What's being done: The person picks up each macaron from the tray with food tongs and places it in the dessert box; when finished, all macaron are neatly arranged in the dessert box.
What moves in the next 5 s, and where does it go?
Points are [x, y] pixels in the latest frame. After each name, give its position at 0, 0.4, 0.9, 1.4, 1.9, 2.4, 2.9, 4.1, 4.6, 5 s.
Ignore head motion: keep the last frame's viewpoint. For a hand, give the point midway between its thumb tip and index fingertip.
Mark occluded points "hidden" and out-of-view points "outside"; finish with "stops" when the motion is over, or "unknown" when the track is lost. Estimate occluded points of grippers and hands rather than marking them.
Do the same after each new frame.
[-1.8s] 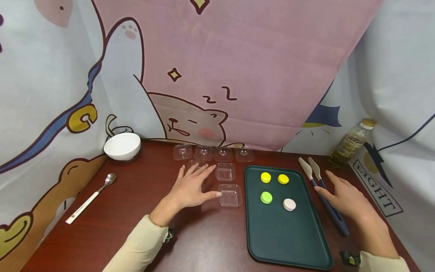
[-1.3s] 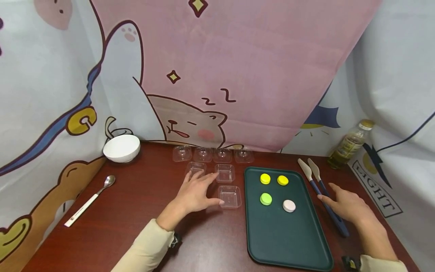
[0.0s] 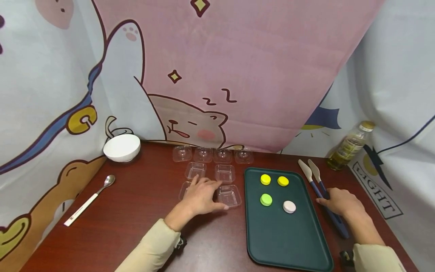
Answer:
blue and cream food tongs: [322, 191] [322, 191] [324, 189] [327, 186] [332, 184] [327, 186] [317, 191] [299, 195] [297, 197] [295, 197]
right hand: [328, 199] [330, 199] [335, 197] [339, 191] [346, 193] [343, 198] [335, 202] [318, 206] [315, 207] [314, 207]

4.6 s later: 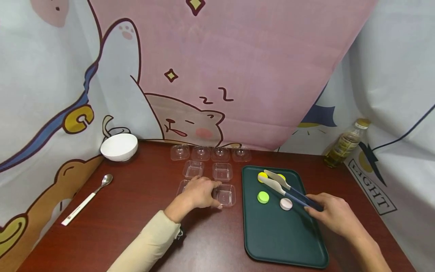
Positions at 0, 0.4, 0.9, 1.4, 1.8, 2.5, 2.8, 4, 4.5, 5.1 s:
blue and cream food tongs: [293, 194] [291, 195] [292, 194] [288, 192] [285, 194] [280, 198] [276, 198] [264, 204] [259, 206] [257, 205]
yellow macaron: [262, 177] [262, 177] [263, 175] [258, 174] [253, 175] [247, 180] [243, 181] [230, 190] [226, 194] [224, 194]
right hand: [311, 204] [310, 204] [310, 203] [307, 203] [305, 204] [299, 207] [296, 208] [283, 212] [278, 214] [276, 213]

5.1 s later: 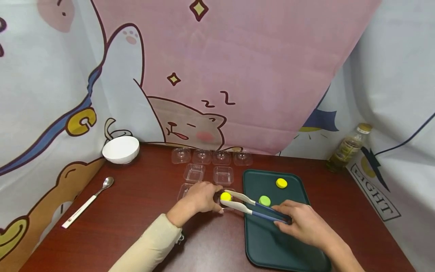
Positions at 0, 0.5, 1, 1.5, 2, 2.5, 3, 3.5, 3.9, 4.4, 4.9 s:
blue and cream food tongs: [258, 209] [257, 209] [258, 210] [266, 207] [279, 199] [290, 193] [303, 192] [310, 195] [311, 198] stops
left hand: [228, 201] [228, 201] [228, 201] [229, 200] [229, 200] [229, 200] [228, 200] [228, 199] [228, 197] [226, 173] [225, 171]
right hand: [278, 218] [277, 218] [278, 218] [286, 216] [299, 209] [311, 205] [323, 204] [330, 207] [331, 211] stops

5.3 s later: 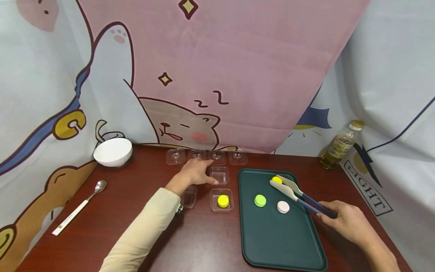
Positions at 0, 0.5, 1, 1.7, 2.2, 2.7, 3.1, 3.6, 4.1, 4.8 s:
blue and cream food tongs: [304, 199] [304, 199] [304, 200] [305, 196] [299, 192] [285, 187] [268, 181] [260, 182] [252, 184] [248, 183]
yellow macaron: [277, 181] [277, 180] [277, 181] [275, 176] [267, 172] [253, 169] [236, 167] [230, 170] [224, 175] [220, 175]
right hand: [325, 212] [325, 212] [325, 212] [325, 208] [318, 203] [303, 197] [287, 190] [279, 190] [271, 189] [265, 188]

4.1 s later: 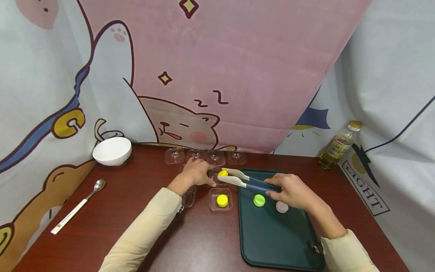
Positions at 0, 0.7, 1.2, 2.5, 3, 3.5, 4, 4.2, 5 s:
blue and cream food tongs: [251, 184] [247, 183] [248, 183] [270, 186] [281, 192] [288, 202] [293, 210] [292, 213] [291, 215]
right hand: [270, 188] [264, 188] [265, 188] [289, 194] [301, 201] [308, 211] [312, 220] [312, 222] [312, 224]

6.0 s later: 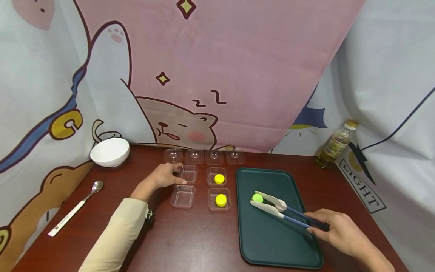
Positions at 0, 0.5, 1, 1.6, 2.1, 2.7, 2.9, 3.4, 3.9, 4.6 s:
blue and cream food tongs: [289, 213] [289, 205] [279, 192] [263, 182] [243, 170] [226, 165] [221, 168] [214, 174] [212, 176] [212, 176]
green macaron: [258, 199] [256, 189] [246, 178] [232, 169] [213, 160] [199, 158] [195, 161] [190, 171] stops
right hand: [311, 224] [311, 215] [299, 202] [283, 189] [263, 175] [245, 170] [240, 172] [232, 177] [229, 179] [229, 180]

